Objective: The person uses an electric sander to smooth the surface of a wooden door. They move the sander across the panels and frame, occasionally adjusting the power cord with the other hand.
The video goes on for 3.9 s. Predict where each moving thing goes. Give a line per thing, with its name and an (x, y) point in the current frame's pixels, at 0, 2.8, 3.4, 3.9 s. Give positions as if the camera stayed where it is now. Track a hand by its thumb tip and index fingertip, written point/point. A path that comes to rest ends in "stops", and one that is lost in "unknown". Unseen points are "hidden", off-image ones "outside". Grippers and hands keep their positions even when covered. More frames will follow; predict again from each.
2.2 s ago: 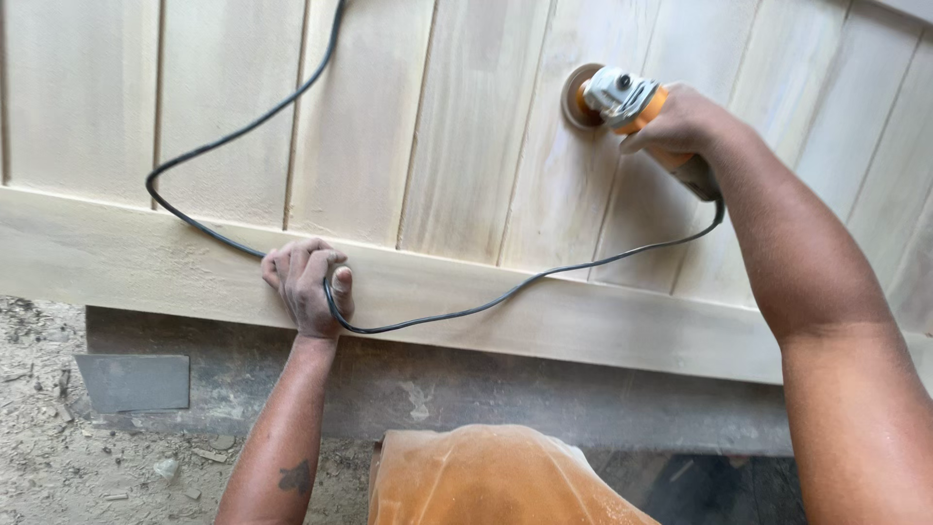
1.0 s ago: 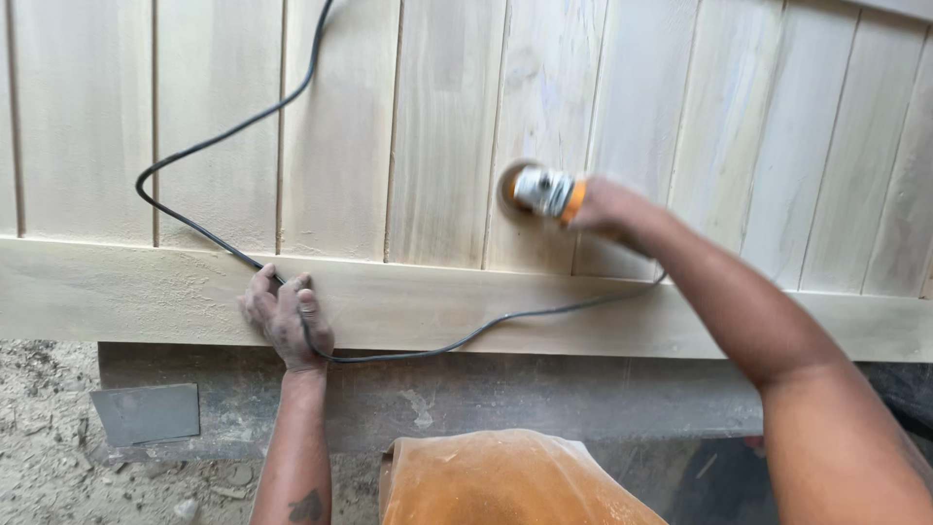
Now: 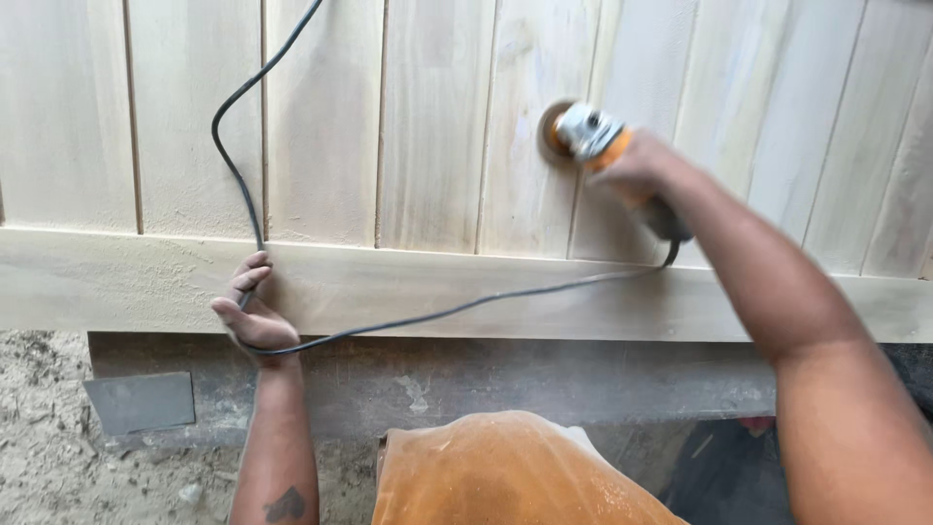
orange and grey electric sander: (615, 153) (637, 9) outside outside
black power cord: (238, 321) (294, 266) (295, 260) (289, 267)
left hand: (207, 305)/(266, 275) (319, 246)/(298, 238) (321, 245)/(299, 237) (310, 248)/(292, 240)
right hand: (588, 180)/(593, 155) (596, 46)/(622, 16) outside outside

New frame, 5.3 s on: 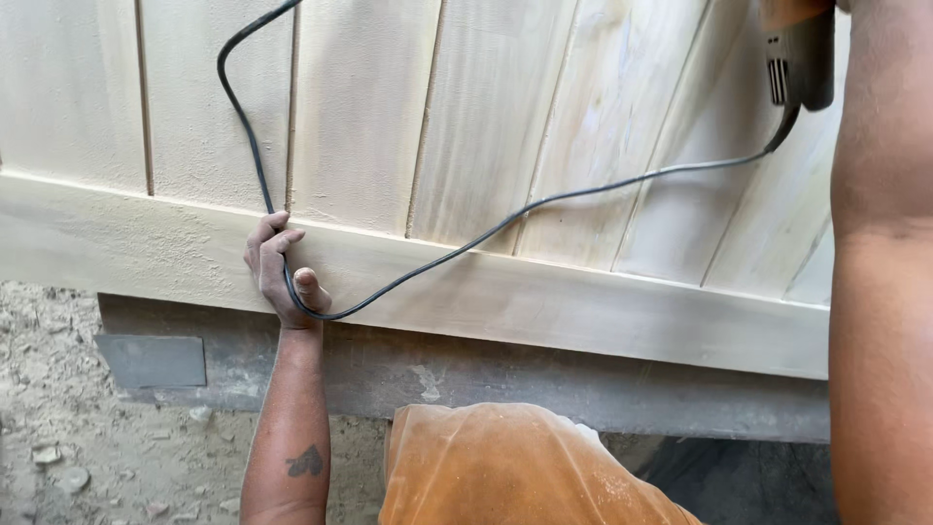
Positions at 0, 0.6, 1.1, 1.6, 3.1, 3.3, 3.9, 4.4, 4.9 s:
orange and grey electric sander: hidden (700, 267) (769, 90) hidden (560, 66) outside (493, 63) (538, 13) (583, 42)
black power cord: (290, 284) (306, 298) (326, 281) (326, 280) (98, 249) (94, 251) (63, 266) (70, 252) (65, 255)
left hand: (304, 271)/(301, 238) (337, 282)/(314, 252) (363, 265)/(329, 243) (362, 272)/(327, 246) (105, 206)/(86, 219) (106, 208)/(76, 212) (65, 225)/(57, 209) (86, 213)/(70, 204) (74, 220)/(72, 208)

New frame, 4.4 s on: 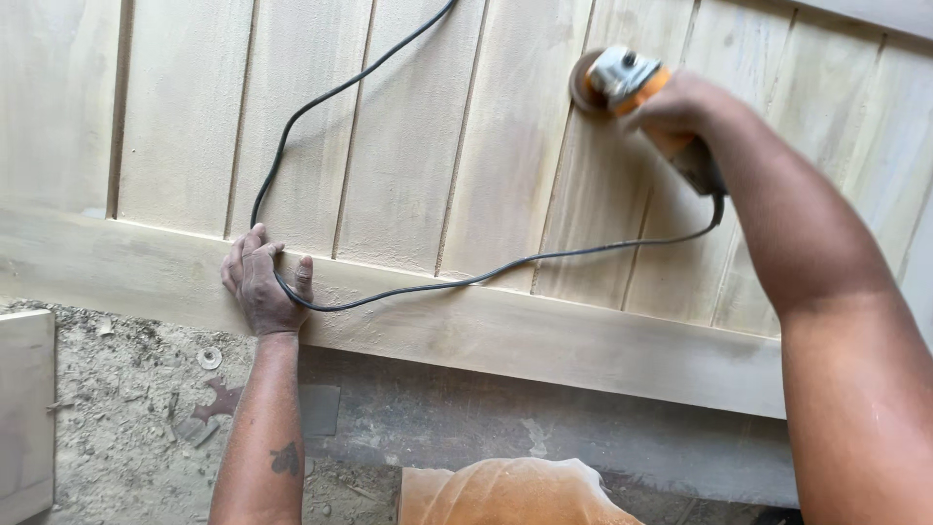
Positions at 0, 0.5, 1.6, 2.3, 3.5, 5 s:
orange and grey electric sander: (650, 109) (691, 129) (544, 205) (521, 219) (540, 307) (578, 230)
black power cord: (283, 284) (279, 287) (1, 351) (133, 387) (91, 448) (249, 302)
left hand: (307, 253)/(283, 248) (300, 257)/(282, 251) outside/(51, 327) (181, 355)/(166, 352) (93, 427)/(140, 393) (271, 274)/(263, 264)
right hand: (628, 134)/(649, 107) (645, 133)/(671, 110) (519, 224)/(542, 197) (498, 236)/(515, 218) (507, 327)/(530, 305) (555, 253)/(575, 234)

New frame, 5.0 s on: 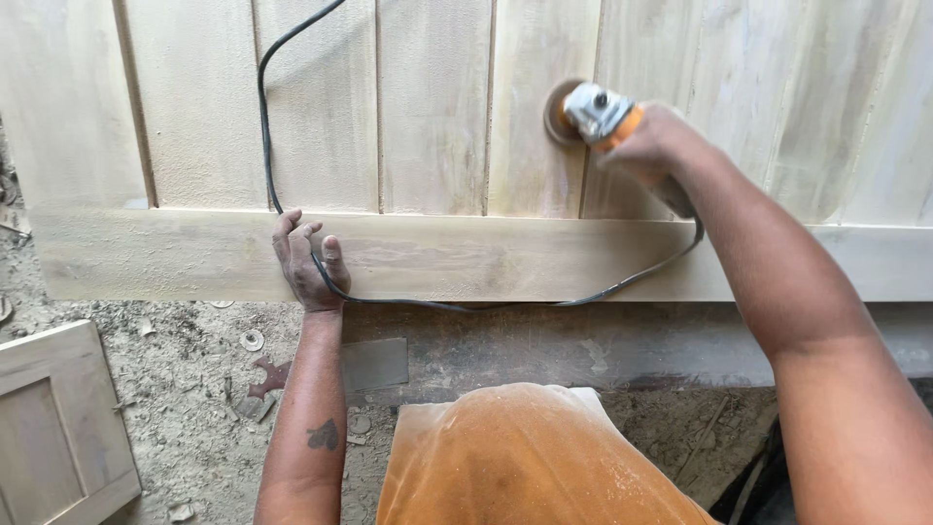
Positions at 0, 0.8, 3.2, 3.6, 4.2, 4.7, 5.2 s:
orange and grey electric sander: (624, 139) (617, 207) hidden hidden outside outside outside
black power cord: (318, 265) (309, 249) (241, 229) (242, 228) (240, 228) (240, 236) (245, 237)
left hand: (334, 234)/(319, 228) (302, 219)/(311, 209) (237, 208)/(230, 191) stops
right hand: (605, 166)/(620, 143) (597, 236)/(613, 214) unknown

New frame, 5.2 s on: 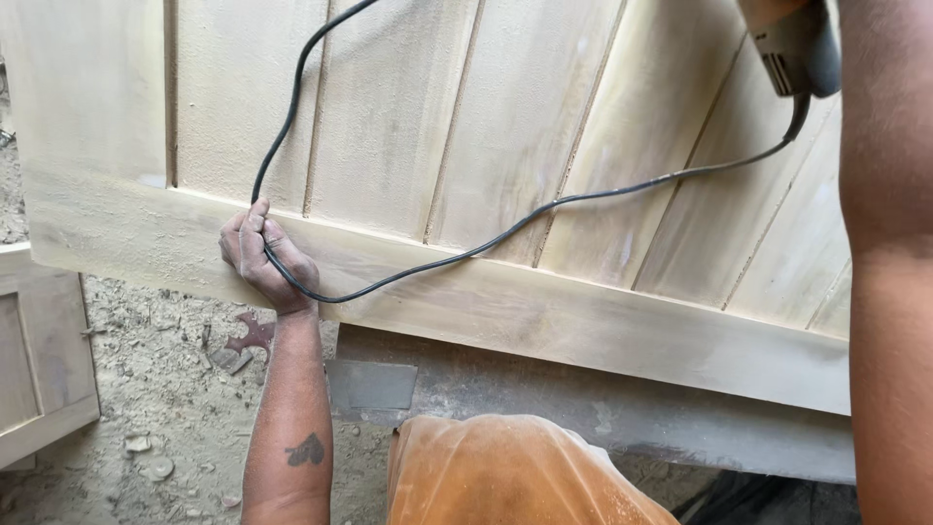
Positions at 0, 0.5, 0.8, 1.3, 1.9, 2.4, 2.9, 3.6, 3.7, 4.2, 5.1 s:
orange and grey electric sander: (780, 17) (836, 25) (762, 70) (797, 38) outside (673, 200) (725, 201) (694, 307) (679, 301) (576, 278) (564, 259)
black power cord: (271, 257) (270, 252) (267, 250) (270, 252) (270, 248) (245, 282) outside outside outside outside outside
left hand: (266, 223)/(265, 201) (266, 221)/(263, 198) (269, 223)/(265, 200) (269, 222)/(267, 200) (266, 220)/(266, 198) (240, 243)/(244, 226) (263, 498)/(276, 468) outside outside outside outside
right hand: (713, 28)/outside (766, 26)/outside (725, 89)/(761, 44) unknown

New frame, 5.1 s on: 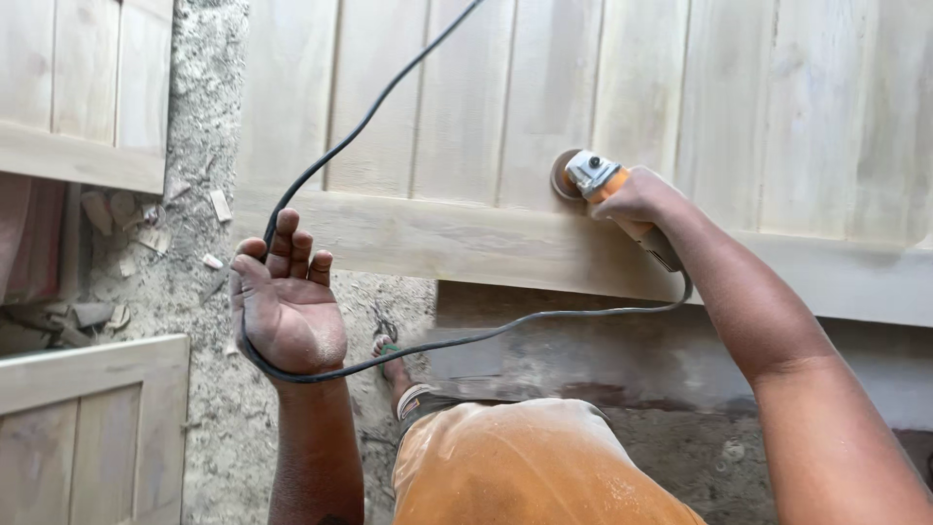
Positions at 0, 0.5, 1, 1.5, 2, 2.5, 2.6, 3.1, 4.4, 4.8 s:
orange and grey electric sander: (612, 193) (539, 166) (561, 167) (457, 123) (434, 139) outside (433, 14) outside outside outside
black power cord: (243, 332) outside outside outside outside outside outside outside outside outside
left hand: (235, 260)/(259, 243) (11, 147)/(31, 133) outside outside outside outside outside outside outside outside
right hand: (603, 216)/(616, 201) (510, 180)/(527, 170) (523, 159)/(548, 163) (421, 119)/(452, 130) (437, 102)/(453, 130) outside/(440, 16) outside/(440, 26) outside outside/(487, 6) outside

